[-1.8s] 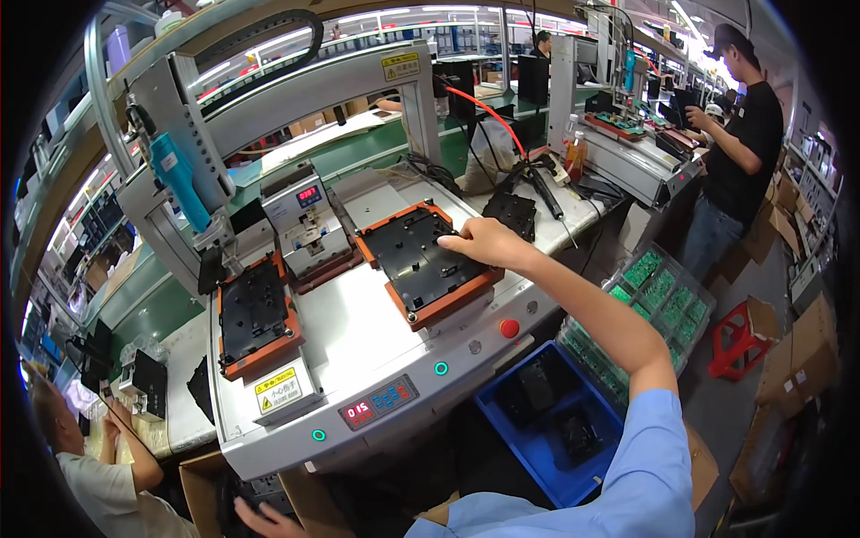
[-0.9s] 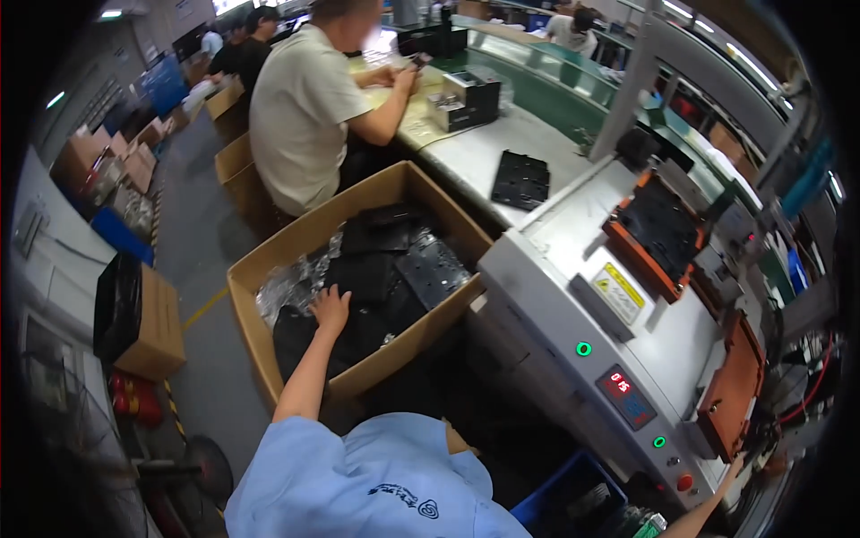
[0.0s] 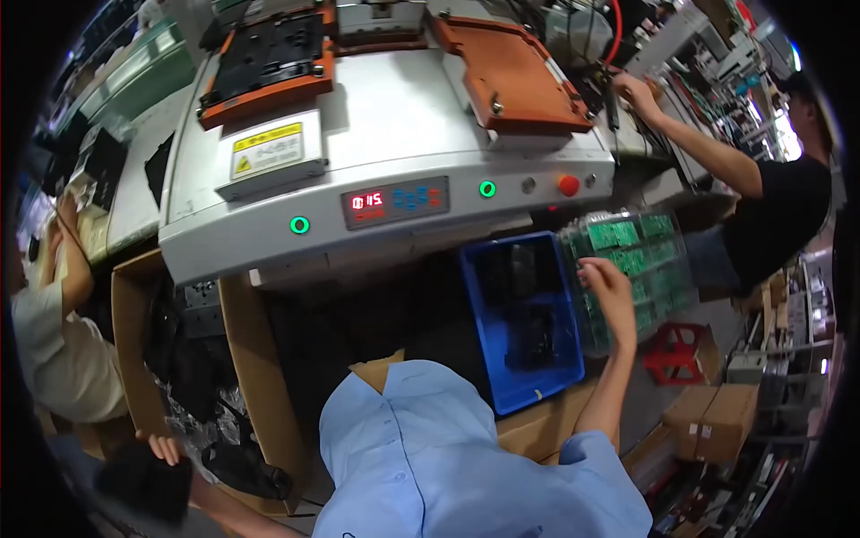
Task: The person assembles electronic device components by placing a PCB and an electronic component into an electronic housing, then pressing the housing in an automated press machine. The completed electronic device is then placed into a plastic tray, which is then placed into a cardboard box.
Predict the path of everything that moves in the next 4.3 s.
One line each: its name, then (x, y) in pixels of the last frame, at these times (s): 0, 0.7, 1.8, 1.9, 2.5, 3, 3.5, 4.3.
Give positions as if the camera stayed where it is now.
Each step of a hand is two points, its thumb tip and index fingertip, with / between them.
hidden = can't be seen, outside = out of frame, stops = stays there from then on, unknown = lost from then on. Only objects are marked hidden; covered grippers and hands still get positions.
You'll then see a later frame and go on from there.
black plastic housing: (145, 484) (370, 378) (320, 375) (321, 377) (329, 385) (376, 350) (392, 352) (396, 358)
small black component: hidden (555, 324) (407, 368) (394, 372) (363, 369) (412, 336) (416, 337) (425, 347)
left hand: (143, 449)/(144, 432) (419, 371)/(446, 402) (271, 315)/(319, 298) (269, 317)/(318, 300) (276, 322)/(331, 310) (367, 338)/(380, 335) (373, 342)/(374, 328) (383, 331)/(387, 329)
right hand: (591, 265)/(585, 261) (553, 320)/(559, 325) (421, 357)/(420, 357) (407, 362)/(407, 361) (365, 374)/(368, 367) (412, 336)/(413, 333) (492, 266)/(504, 266) (521, 271)/(531, 264)

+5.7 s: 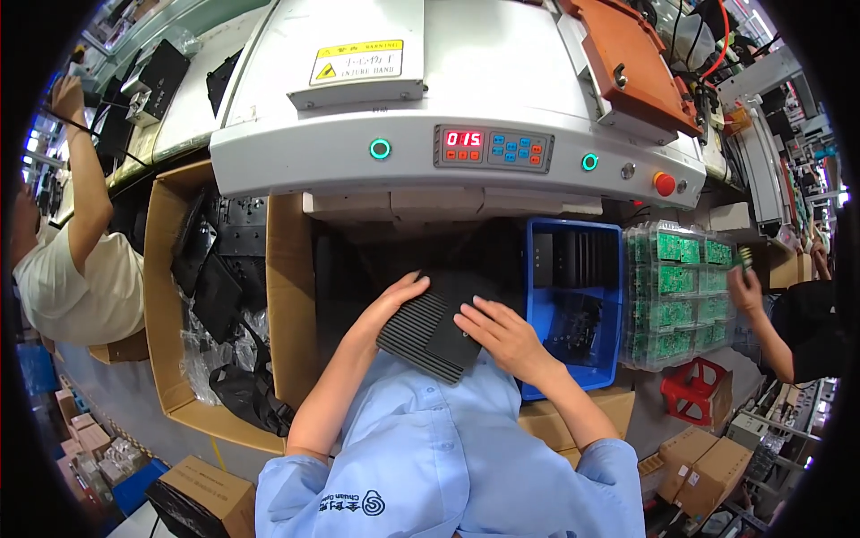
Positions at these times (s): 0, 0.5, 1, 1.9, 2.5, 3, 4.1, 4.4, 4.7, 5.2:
black plastic housing: (437, 327) (462, 298) (678, 57) (605, 53) (620, 47) (628, 42) (630, 49) stops
flat black cover plate: (460, 336) (509, 298) (709, 69) hidden hidden hidden hidden hidden hidden hidden
left hand: (422, 277)/(434, 284) (444, 313)/(442, 283) (565, 274)/(598, 227) (618, 134)/(654, 100) (621, 128)/(657, 95) (620, 127)/(660, 96) (242, 295)/(225, 298) (232, 295)/(217, 297) (223, 331)/(221, 331) (231, 306)/(222, 302)
right hand: (490, 336)/(463, 319) (511, 309)/(521, 317) (722, 51)/(709, 62) (623, 14)/(634, 29) (668, 76)/(676, 91) (680, 117)/(682, 111) (534, 194)/(580, 170) (532, 192)/(578, 169) (523, 194)/(568, 168) (523, 194)/(568, 171)

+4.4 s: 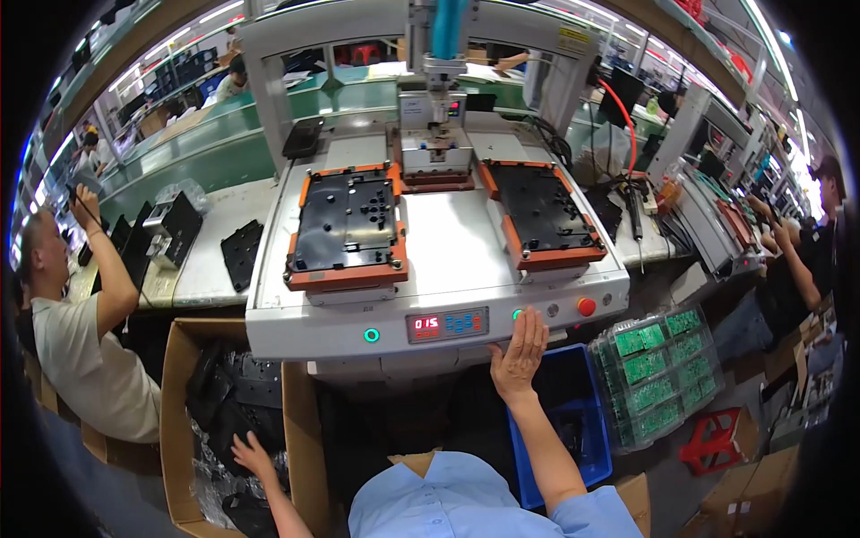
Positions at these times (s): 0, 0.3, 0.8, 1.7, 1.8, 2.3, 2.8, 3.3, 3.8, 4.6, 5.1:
black plastic housing: (234, 430) (234, 430) (237, 433) (230, 441) (233, 437) (248, 445) (234, 442) (222, 463) (230, 476) (224, 485) (226, 487)
left hand: (246, 435)/(230, 434) (233, 465)/(230, 465) (242, 445)/(233, 440) (228, 453)/(229, 453) (237, 455)/(233, 453) (239, 466)/(241, 464) (246, 448)/(248, 439) (238, 452)/(243, 440) (238, 453)/(240, 439) (241, 461)/(239, 441) (243, 454)/(239, 440)
right hand: (491, 342)/(522, 316) (484, 345)/(515, 317) (484, 345)/(515, 319) (488, 344)/(519, 319) (492, 345)/(523, 320) (490, 344)/(520, 319) (508, 338)/(537, 311) (504, 330)/(533, 300) stops

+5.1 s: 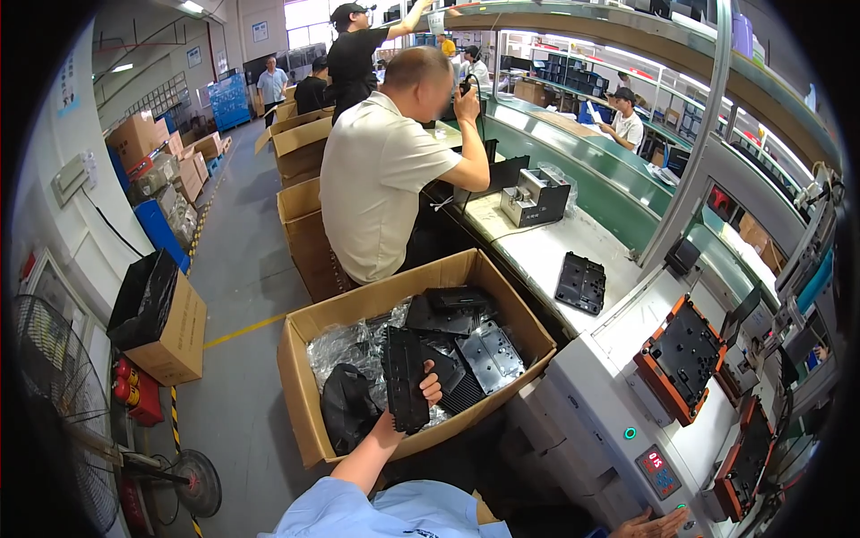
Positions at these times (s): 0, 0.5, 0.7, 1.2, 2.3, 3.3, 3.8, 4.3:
black plastic housing: (406, 379) (408, 379) (408, 379) (426, 356) (412, 355) stops
left hand: (418, 370)/(433, 363) (415, 371)/(433, 363) (410, 369)/(429, 364) (394, 369)/(403, 371) (389, 367)/(394, 366) stops
right hand: (651, 509)/(683, 508) (651, 510)/(683, 509) (650, 509)/(683, 507) (637, 505)/(669, 509) stops

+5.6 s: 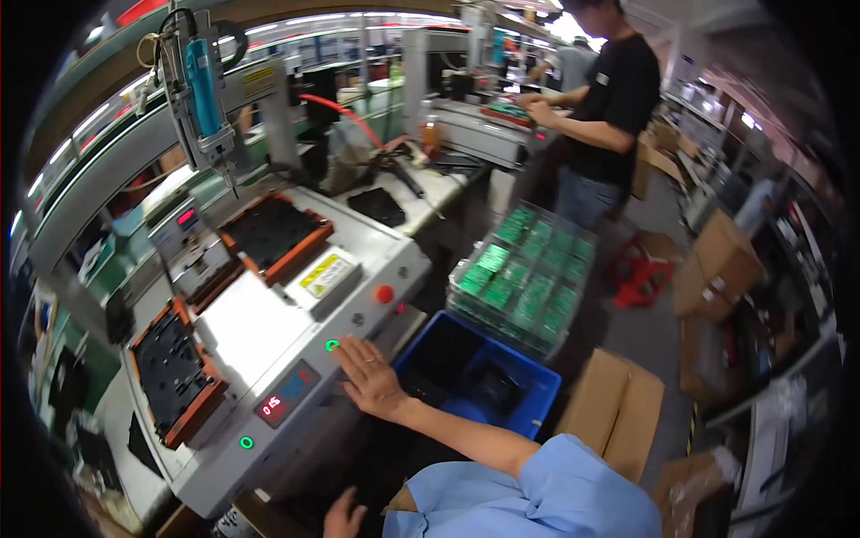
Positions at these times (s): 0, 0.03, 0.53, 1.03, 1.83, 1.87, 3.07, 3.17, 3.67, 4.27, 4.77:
right hand: (346, 384)/(341, 349) (349, 384)/(344, 350) (420, 456)/(419, 431) (421, 449)/(420, 424) (416, 440)/(423, 411) (416, 439)/(423, 410) (507, 415)/(489, 411) (506, 406)/(487, 402) (534, 389)/(511, 389) (451, 413)/(473, 380) (401, 456)/(396, 443)

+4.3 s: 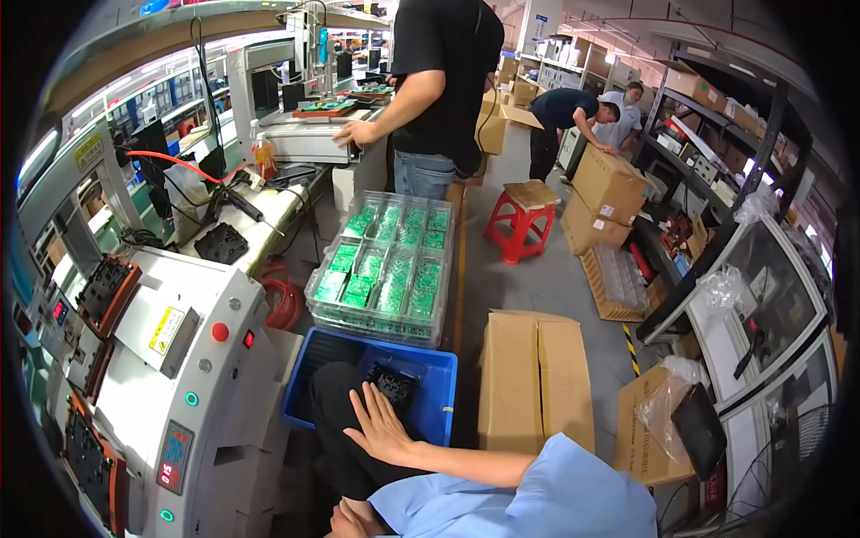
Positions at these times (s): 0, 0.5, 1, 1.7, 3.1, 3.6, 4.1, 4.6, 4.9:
left hand: (348, 509)/(336, 502) (332, 509)/(329, 506) (327, 508)/(312, 510) (349, 523)/(335, 523) (340, 522)/(333, 519) stops
right hand: (348, 431)/(355, 391) (331, 487)/(321, 475) (342, 516)/(346, 513) (352, 523)/(350, 520) (349, 522)/(346, 519) (348, 522)/(343, 519) (185, 274)/(186, 262) (147, 252)/(158, 248) (142, 254)/(149, 249)

